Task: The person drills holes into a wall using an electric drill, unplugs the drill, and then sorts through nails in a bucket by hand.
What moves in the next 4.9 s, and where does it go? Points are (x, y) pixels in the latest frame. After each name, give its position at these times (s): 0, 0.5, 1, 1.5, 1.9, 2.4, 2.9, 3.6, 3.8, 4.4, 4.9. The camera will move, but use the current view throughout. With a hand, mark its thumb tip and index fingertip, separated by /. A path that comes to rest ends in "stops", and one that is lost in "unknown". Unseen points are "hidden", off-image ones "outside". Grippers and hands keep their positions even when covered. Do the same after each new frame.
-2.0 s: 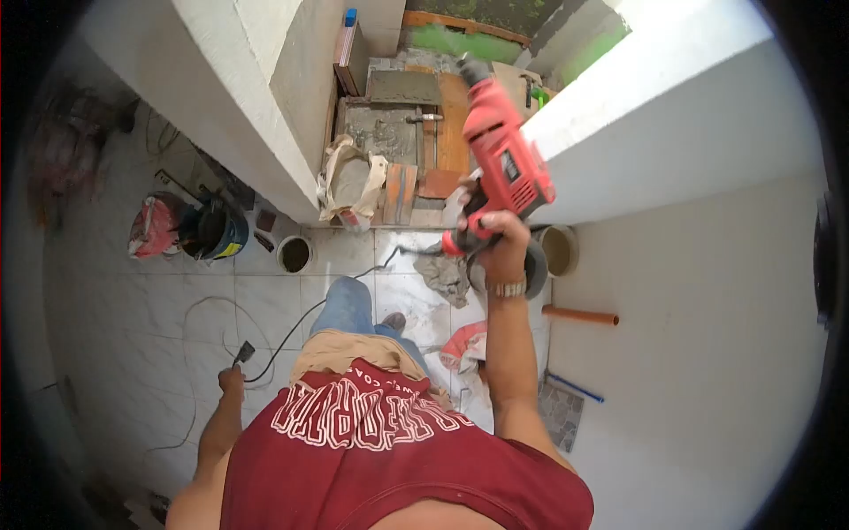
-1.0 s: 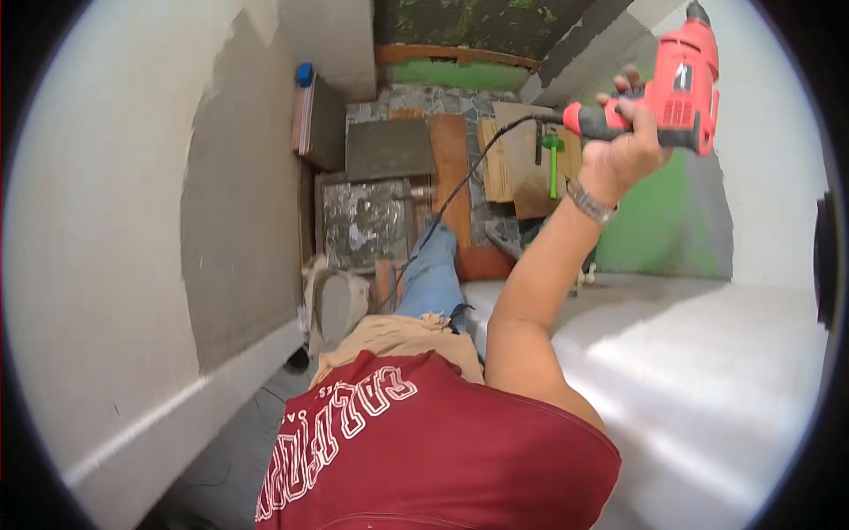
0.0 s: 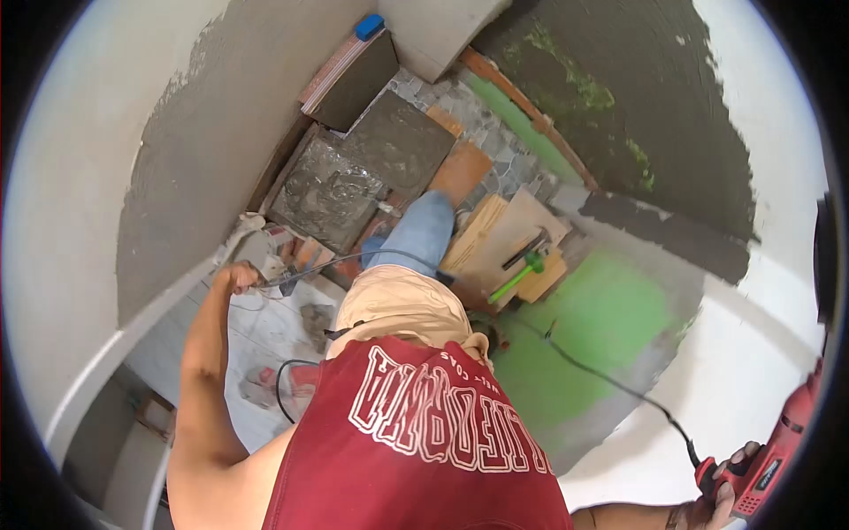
red corded electric drill: hidden (679, 192) (639, 95) (553, 78) (516, 96) (515, 103) (509, 113) (501, 122) (483, 137) (484, 106) (481, 101)
black extension socket on a white cord: (272, 274) (340, 275) (429, 295) (422, 246) (397, 228) hidden hidden hidden hidden hidden hidden
left hand: (256, 288)/(248, 290) (331, 285)/(327, 288) (420, 316)/(419, 318) (417, 259)/(414, 260) (405, 237)/(401, 240) (388, 258)/(390, 268) (445, 116)/(447, 118) (491, 125)/(497, 120) (493, 145)/(481, 125) (489, 122)/(492, 111) (480, 111)/(485, 111)
right hand: (734, 475)/(770, 439) (706, 265)/(693, 213) (684, 151)/(654, 116) (583, 100)/(570, 88) (530, 115)/(532, 107) (523, 124)/(524, 109) (519, 134)/(510, 119) (505, 145)/(513, 124) (490, 161)/(492, 139) (495, 91)/(485, 89) (487, 90)/(480, 90)

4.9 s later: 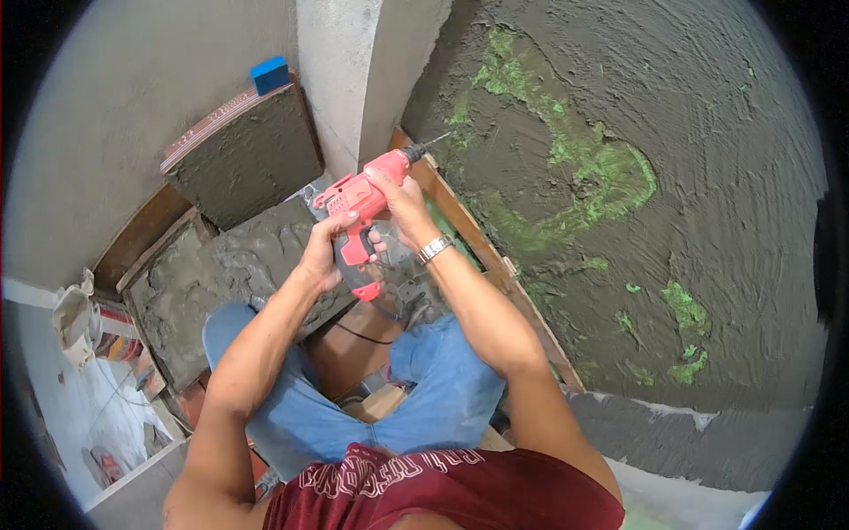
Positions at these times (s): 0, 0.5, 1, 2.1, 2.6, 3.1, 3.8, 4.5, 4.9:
left hand: (350, 212)/(370, 221) (349, 206)/(371, 216) (350, 203)/(367, 216) (365, 220)/(377, 223) (363, 218)/(372, 207) (361, 209)/(367, 207) (363, 210)/(372, 209) (364, 206)/(370, 197) (368, 207)/(373, 202)
right hand: (374, 171)/(370, 178) (369, 172)/(369, 178) (372, 168)/(370, 171) (384, 179)/(377, 181) (383, 173)/(375, 174) (384, 167)/(374, 167) (387, 165)/(376, 170) stops

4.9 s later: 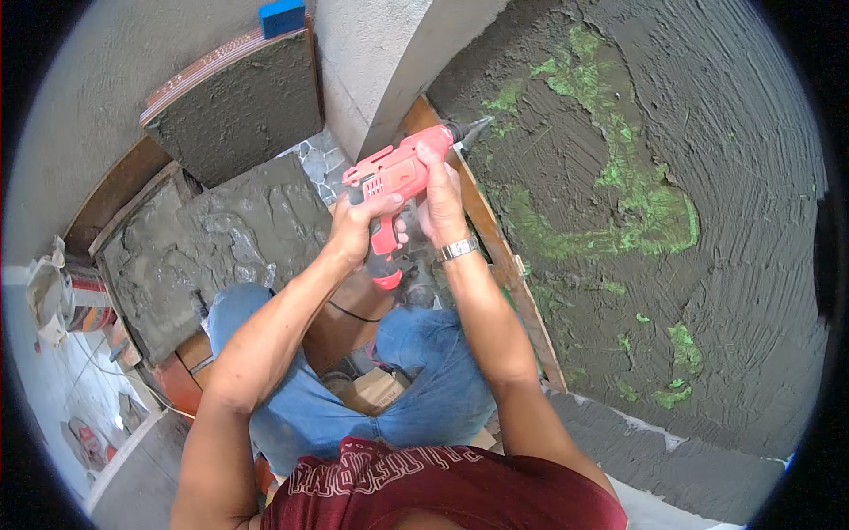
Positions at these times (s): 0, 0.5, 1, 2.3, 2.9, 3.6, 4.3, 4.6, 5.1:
red corded electric drill: (401, 168) (400, 169) (402, 171) (408, 173) (409, 173) (414, 167) (420, 169) stops
left hand: (397, 198)/(399, 189) (401, 196)/(403, 187) (405, 197)/(408, 187) (413, 199)/(413, 190) (413, 198)/(415, 188) (418, 194)/(421, 187) (425, 187)/(431, 193) (426, 188)/(430, 186) (428, 191)/(429, 182)
right hand: (427, 146)/(408, 148) (431, 143)/(413, 144) (434, 144)/(416, 145) (438, 144)/(421, 145) (438, 144)/(420, 145) (442, 141)/(424, 142) (447, 137)/(431, 141) (448, 138)/(434, 138) (452, 142)/(436, 137)

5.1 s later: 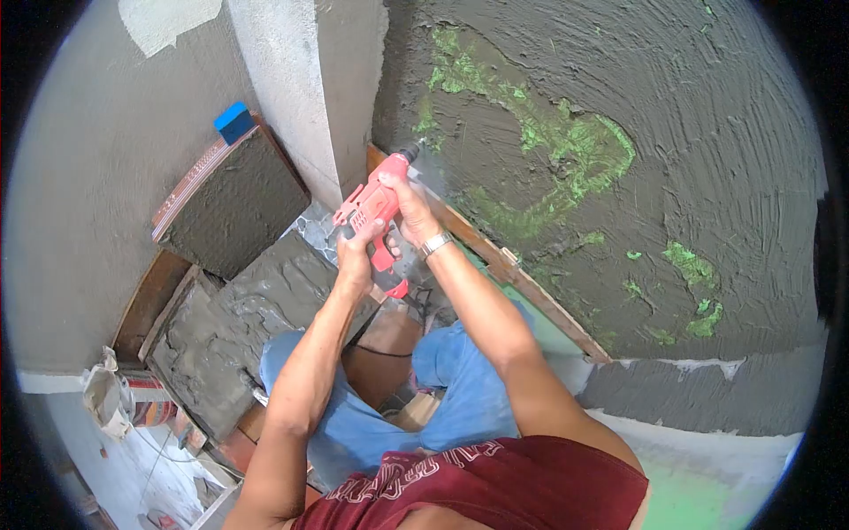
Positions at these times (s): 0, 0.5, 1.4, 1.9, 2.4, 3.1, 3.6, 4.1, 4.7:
red corded electric drill: (374, 203) (375, 198) (369, 222) (356, 284) (448, 318) (452, 310) (463, 306) stops
left hand: (379, 222)/(382, 214) (378, 215)/(384, 210) (369, 243)/(381, 240) (354, 332)/(365, 304) (446, 362)/(443, 324) (459, 349)/(458, 311) (473, 342)/(466, 314) (469, 341)/(467, 328) (468, 339)/(466, 323)
right hand: (385, 175)/(377, 176) (388, 171)/(382, 172) (376, 194)/(369, 203) (358, 277)/(353, 271) (462, 299)/(444, 293) (467, 282)/(450, 282) (473, 284)/(458, 286) stops

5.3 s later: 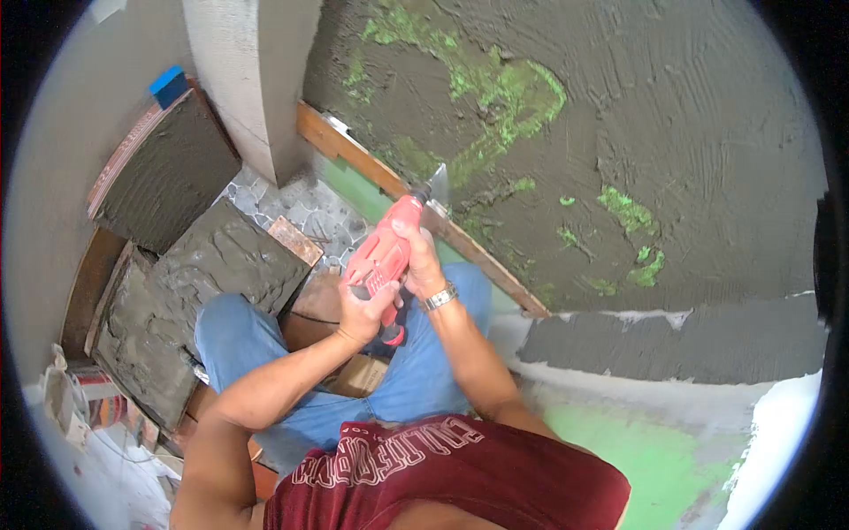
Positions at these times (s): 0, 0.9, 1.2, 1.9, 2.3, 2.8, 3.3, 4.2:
left hand: (395, 286)/(385, 255) (394, 286)/(375, 244) (395, 286)/(376, 246) (396, 282)/(372, 238) (396, 286)/(374, 240) (399, 284)/(383, 245) (399, 286)/(376, 238) (400, 281)/(374, 234)
right hand: (399, 222)/(386, 224) (405, 219)/(390, 218) (403, 218)/(387, 219) (405, 218)/(387, 221) (409, 210)/(396, 215) (413, 221)/(392, 221) (394, 240)/(383, 236) (398, 237)/(387, 235)

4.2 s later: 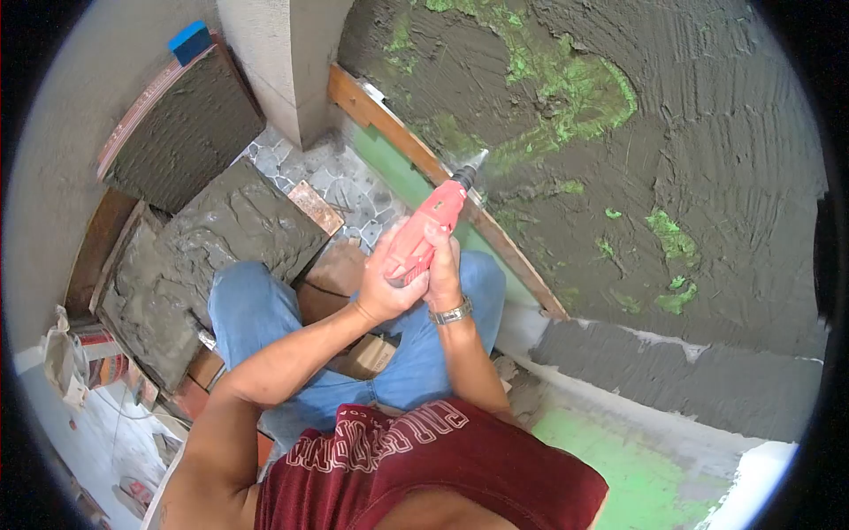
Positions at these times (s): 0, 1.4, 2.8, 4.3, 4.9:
red corded electric drill: (424, 233) (424, 232) (432, 222) (420, 240) (509, 345)
left hand: (427, 274)/(404, 220) (427, 272)/(405, 217) (437, 264)/(413, 211) (412, 278)/(399, 237) (487, 386)/(501, 341)
right hand: (431, 227)/(418, 221) (442, 218)/(422, 216) (446, 210)/(431, 203) (434, 238)/(409, 238) (526, 344)/(495, 317)

